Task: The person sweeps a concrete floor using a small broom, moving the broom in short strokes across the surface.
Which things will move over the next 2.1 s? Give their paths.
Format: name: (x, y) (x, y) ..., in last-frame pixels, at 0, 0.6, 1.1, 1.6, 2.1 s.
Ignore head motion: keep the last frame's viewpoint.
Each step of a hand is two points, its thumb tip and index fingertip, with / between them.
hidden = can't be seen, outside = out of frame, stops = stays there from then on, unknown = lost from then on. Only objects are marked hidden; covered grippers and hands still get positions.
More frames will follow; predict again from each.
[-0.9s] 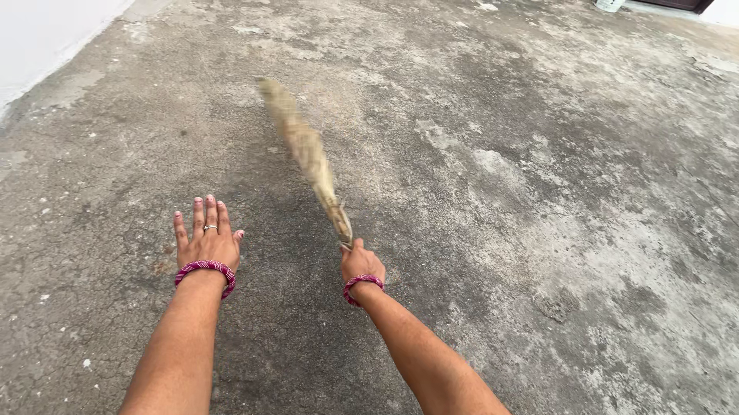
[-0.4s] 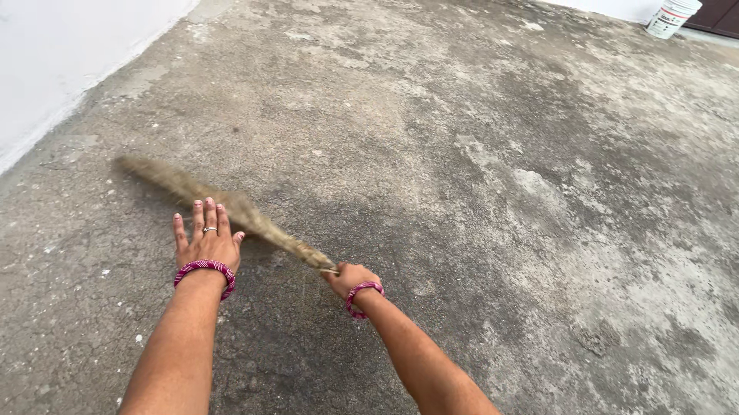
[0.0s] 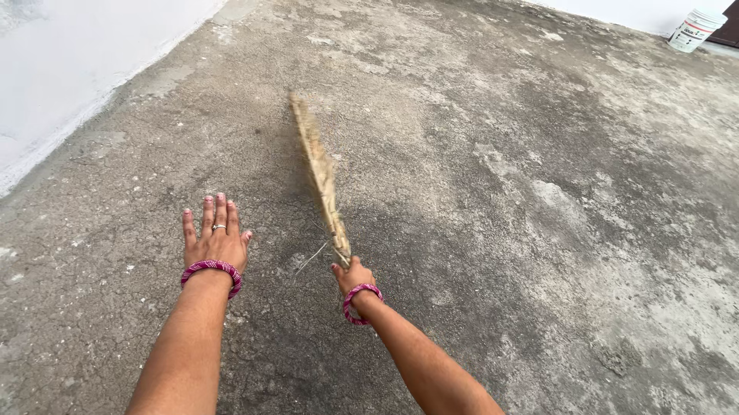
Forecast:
small straw hand broom: (320, 175) (233, 212) (154, 213) (183, 198) (266, 184)
left hand: (245, 230)/(231, 201) (225, 244)/(206, 217) (162, 260)/(139, 233) (164, 264)/(143, 238) (184, 258)/(164, 229)
right hand: (332, 266)/(347, 267) (316, 287)/(324, 282) (259, 293)/(260, 277) (262, 269)/(266, 254) (285, 269)/(297, 254)

